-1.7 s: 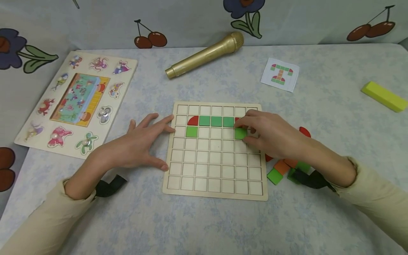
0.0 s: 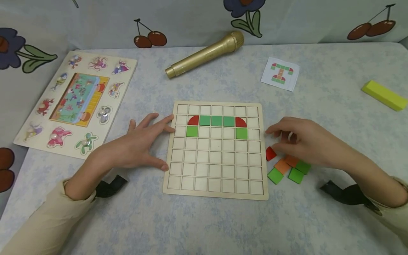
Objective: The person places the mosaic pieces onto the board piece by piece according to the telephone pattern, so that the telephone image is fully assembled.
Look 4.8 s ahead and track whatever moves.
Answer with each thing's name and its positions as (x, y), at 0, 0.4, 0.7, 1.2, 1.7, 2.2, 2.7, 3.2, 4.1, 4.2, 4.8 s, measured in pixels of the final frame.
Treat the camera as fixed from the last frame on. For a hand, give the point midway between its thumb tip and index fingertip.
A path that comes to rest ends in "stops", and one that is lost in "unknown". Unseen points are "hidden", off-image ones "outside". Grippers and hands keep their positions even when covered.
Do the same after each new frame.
orange square tile: hidden (291, 146) (291, 146) (292, 147) (266, 142) (224, 132) (217, 132) stops
right hand: (273, 143) (295, 149) (296, 150) (298, 151) (270, 146) (229, 135) (222, 136) (223, 135) (272, 161) (279, 166) (282, 170)

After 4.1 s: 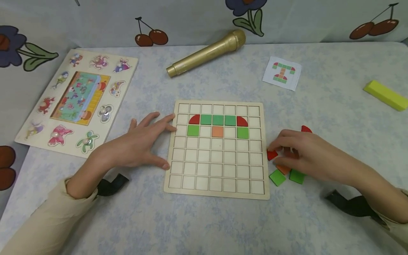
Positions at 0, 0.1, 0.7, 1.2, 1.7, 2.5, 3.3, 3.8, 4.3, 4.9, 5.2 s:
orange square tile: (284, 169) (284, 166) (283, 164) (283, 165) (259, 155) (217, 142) stops
right hand: (274, 161) (280, 166) (284, 170) (287, 171) (262, 161) (222, 146) (223, 146) (237, 149) (290, 157) (288, 160) (295, 162)

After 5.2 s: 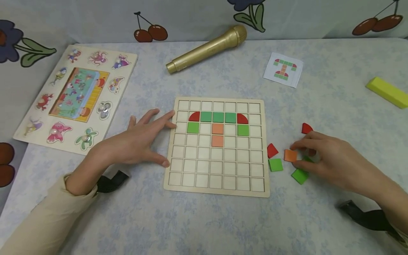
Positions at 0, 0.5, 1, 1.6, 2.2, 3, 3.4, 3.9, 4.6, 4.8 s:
orange square tile: (290, 155) (281, 152) (238, 152) (217, 153) stops
right hand: (296, 160) (285, 157) (244, 157) (225, 156) (224, 156) (267, 152) (274, 153) (271, 151) (276, 155) (275, 155)

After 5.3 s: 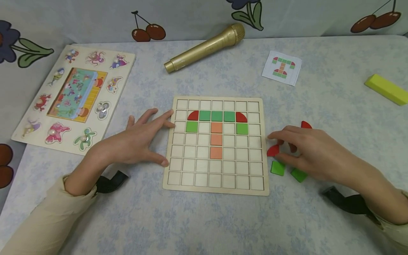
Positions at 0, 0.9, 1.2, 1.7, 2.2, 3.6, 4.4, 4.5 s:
red quarter-circle tile: (273, 151) (208, 151) (204, 152) stops
right hand: (276, 152) (211, 150) (207, 148) (205, 151) (202, 154) (308, 130) stops

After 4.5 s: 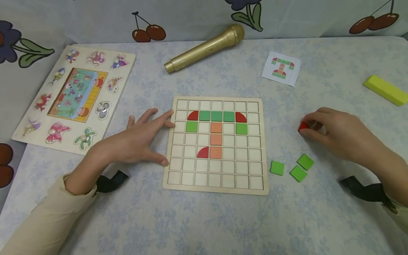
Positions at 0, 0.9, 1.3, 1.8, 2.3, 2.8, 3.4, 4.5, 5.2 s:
red quarter-circle tile: (303, 127) (239, 146) (227, 151) stops
green square tile: (277, 168) hidden hidden hidden hidden hidden hidden (277, 169) (255, 163)
right hand: (305, 131) (239, 152) (227, 154) (228, 155) (229, 156) (229, 156) (265, 161) (281, 173) (259, 168)

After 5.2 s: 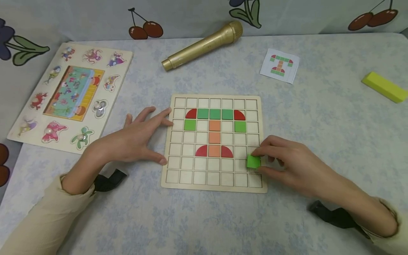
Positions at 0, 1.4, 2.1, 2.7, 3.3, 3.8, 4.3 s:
green square tile: (254, 161) (200, 164) stops
green square tile: (296, 169) (296, 169) (296, 169) (296, 170) (299, 174) (299, 177) (289, 174)
right hand: (258, 167) (203, 165) (219, 163) (295, 176) (304, 179) (305, 184) (291, 180)

